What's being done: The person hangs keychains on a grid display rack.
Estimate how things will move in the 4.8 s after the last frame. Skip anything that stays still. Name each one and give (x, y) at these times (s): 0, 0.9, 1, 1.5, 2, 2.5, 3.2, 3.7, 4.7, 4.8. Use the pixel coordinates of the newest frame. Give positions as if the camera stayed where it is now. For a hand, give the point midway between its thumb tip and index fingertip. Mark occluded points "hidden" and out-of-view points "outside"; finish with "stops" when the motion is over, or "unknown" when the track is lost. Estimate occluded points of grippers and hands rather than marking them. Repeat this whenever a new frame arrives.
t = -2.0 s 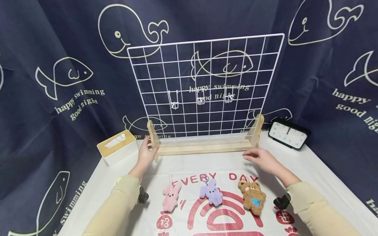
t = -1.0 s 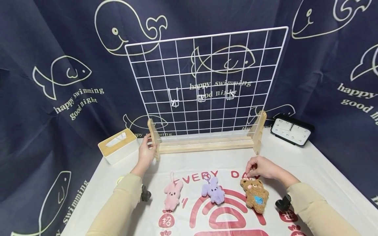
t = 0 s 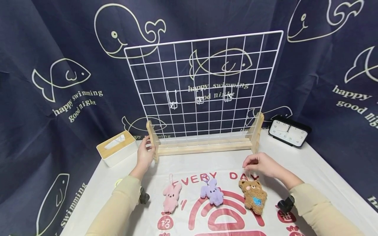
brown bear plush keychain: (253, 195) (247, 178) (246, 177) (234, 158) (234, 146) (232, 135) (231, 124) (230, 118) stops
right hand: (248, 168) (244, 156) (243, 154) (239, 143) (239, 128) (238, 114) (237, 101) (236, 93) stops

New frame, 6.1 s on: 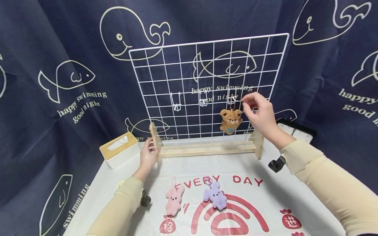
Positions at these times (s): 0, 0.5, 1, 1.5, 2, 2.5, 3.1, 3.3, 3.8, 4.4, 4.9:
purple bunny plush keychain: (216, 197) (216, 197) (216, 197) (216, 197) (216, 197) (216, 197) (216, 196) (216, 196) (214, 192) (210, 185) (205, 174)
right hand: (248, 101) (241, 119) (229, 137) (219, 159) (212, 175) (212, 180) (213, 180) (213, 180) (212, 172) (211, 167) (208, 160)

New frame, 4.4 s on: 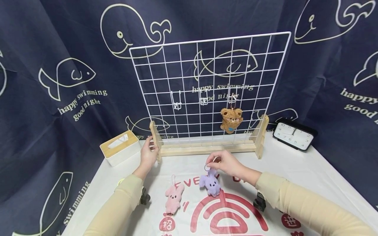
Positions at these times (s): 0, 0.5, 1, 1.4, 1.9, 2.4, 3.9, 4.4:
purple bunny plush keychain: (210, 184) (205, 173) (204, 166) (205, 157) (207, 143) (205, 133) (203, 122) (203, 120)
right hand: (211, 166) (208, 159) (207, 150) (208, 140) (211, 126) (211, 114) (211, 103) (211, 102)

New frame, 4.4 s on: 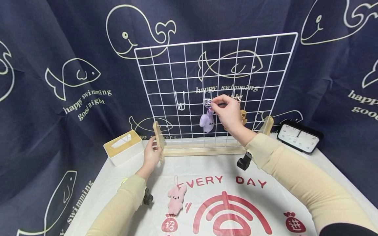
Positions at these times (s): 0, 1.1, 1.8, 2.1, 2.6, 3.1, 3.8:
right hand: (215, 102) (217, 102) (214, 112) (207, 122) (196, 143) (192, 158) (188, 174)

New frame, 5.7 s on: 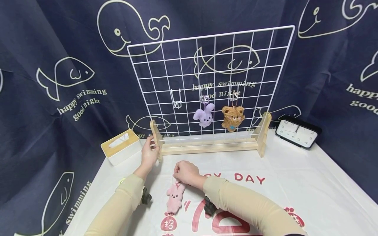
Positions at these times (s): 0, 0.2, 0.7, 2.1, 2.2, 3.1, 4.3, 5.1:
pink bunny plush keychain: (175, 197) (175, 197) (175, 197) (176, 191) (177, 189) (180, 167) (178, 142) (175, 131)
right hand: (178, 176) (177, 176) (177, 175) (175, 167) (175, 165) (177, 152) (176, 123) (174, 108)

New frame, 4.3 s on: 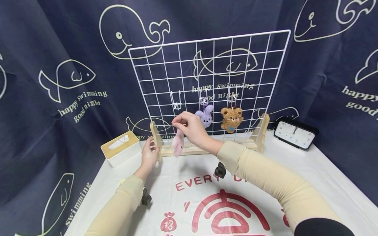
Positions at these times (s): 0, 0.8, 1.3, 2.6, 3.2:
pink bunny plush keychain: (178, 143) (175, 132) (178, 127) stops
right hand: (176, 124) (174, 109) (177, 105) (180, 103) (182, 107)

